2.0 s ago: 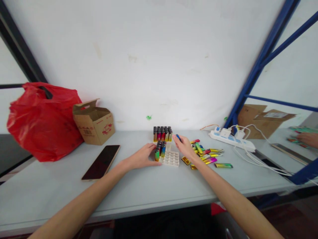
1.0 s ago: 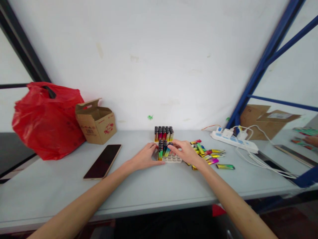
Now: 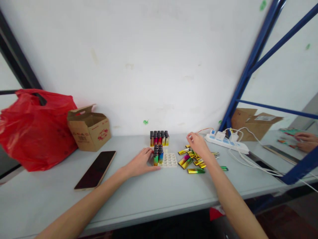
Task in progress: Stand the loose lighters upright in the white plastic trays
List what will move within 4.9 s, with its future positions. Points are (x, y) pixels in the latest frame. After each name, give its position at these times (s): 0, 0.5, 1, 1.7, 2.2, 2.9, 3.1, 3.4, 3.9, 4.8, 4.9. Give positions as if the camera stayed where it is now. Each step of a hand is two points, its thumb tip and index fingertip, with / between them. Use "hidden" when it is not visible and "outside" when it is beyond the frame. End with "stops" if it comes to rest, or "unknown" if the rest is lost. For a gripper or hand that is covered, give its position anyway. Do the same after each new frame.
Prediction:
red and gold lighter: (190, 144) (190, 144) (185, 138) (173, 147) (169, 148) (159, 159) stops
silver and gold lighter: hidden hidden hidden hidden hidden (184, 152) (184, 152) (183, 150) (182, 148) (174, 144) (174, 143)
right hand: (188, 137)/(187, 138) (187, 143)/(190, 141) (180, 136)/(181, 133) (167, 144)/(173, 152) (165, 147)/(169, 152) (156, 163)/(161, 163) (158, 162)/(163, 164) (164, 152)/(170, 160) (185, 151)/(184, 150) (172, 139)/(170, 141) (173, 137)/(172, 146)

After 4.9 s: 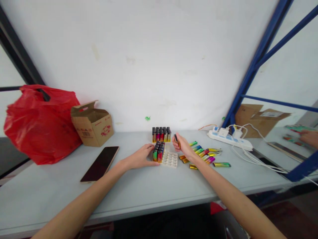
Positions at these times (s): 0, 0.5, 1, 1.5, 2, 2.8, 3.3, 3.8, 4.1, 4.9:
silver and gold lighter: (176, 139) (176, 142) (169, 145) (169, 149) stops
magenta and gold lighter: (187, 156) (187, 156) (187, 156) (187, 156) (187, 156) (183, 150) (181, 137) (181, 139) (180, 139) (176, 146)
right hand: (175, 133)/(174, 143) (174, 134)/(176, 146) (169, 141)/(169, 141) (167, 147)/(167, 145) (180, 141)/(178, 142) (182, 148)/(182, 148) (183, 130)/(181, 132) (174, 136)/(180, 145) (175, 137)/(179, 144) (171, 140)/(174, 146)

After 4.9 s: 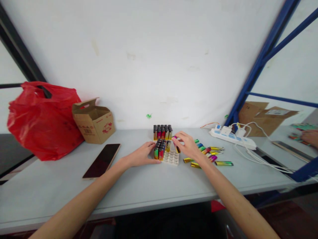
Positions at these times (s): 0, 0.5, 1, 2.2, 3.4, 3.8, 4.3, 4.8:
magenta and gold lighter: (177, 144) (170, 148) (168, 149) (168, 146) stops
green and gold lighter: (196, 141) (196, 141) (196, 141) (190, 141) (181, 140) (178, 139) (170, 151) (169, 151)
right hand: (173, 138)/(175, 144) (169, 145)/(173, 149) (166, 147)/(169, 150) (192, 142)/(191, 141) (175, 137)/(181, 146) (173, 137)/(175, 143) (168, 151)/(168, 148) (168, 149)/(167, 149)

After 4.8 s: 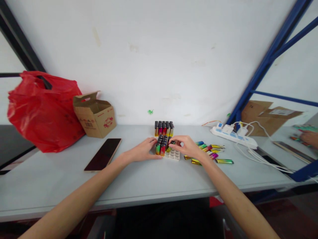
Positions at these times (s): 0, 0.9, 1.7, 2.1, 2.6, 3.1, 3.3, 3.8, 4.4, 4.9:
blue and gold lighter: (199, 143) (199, 143) (188, 131) (185, 134) (182, 139) (177, 140) (171, 148) (169, 149) stops
right hand: (169, 145)/(168, 145) (193, 135)/(187, 134) (185, 133)/(186, 128) (184, 128)/(182, 129) (176, 139)/(179, 144) (174, 138)/(173, 139) (169, 143)/(169, 143) (167, 148)/(171, 147) (210, 144)/(207, 143) (214, 160)/(210, 156)

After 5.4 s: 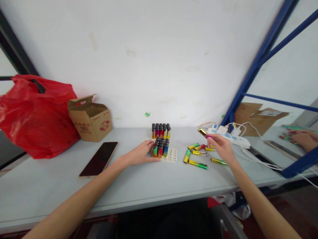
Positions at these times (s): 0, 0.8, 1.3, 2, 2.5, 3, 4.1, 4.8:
magenta and gold lighter: (205, 135) (179, 139) (177, 142) (173, 146) (165, 154) stops
silver and gold lighter: hidden (212, 147) (212, 147) (212, 147) (212, 147) (212, 147) (211, 147) (183, 131)
right hand: (208, 138)/(205, 138) (176, 130)/(179, 143) (174, 133)/(177, 145) (172, 142)/(171, 142) (164, 153)/(167, 150) (164, 152)/(172, 154) (209, 147)/(207, 147) (184, 120)/(182, 126)

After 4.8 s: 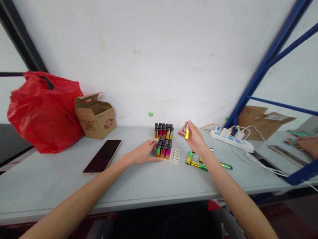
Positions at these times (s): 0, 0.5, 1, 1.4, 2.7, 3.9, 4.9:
silver and gold lighter: (187, 131) (180, 142) (181, 140) (177, 142) (180, 136) (176, 142) (175, 145)
right hand: (189, 121)/(186, 127) (178, 132)/(179, 146) (180, 131)/(176, 143) (176, 137)/(174, 138) (180, 135)/(179, 135) (175, 140)/(175, 139) (173, 146)/(172, 144)

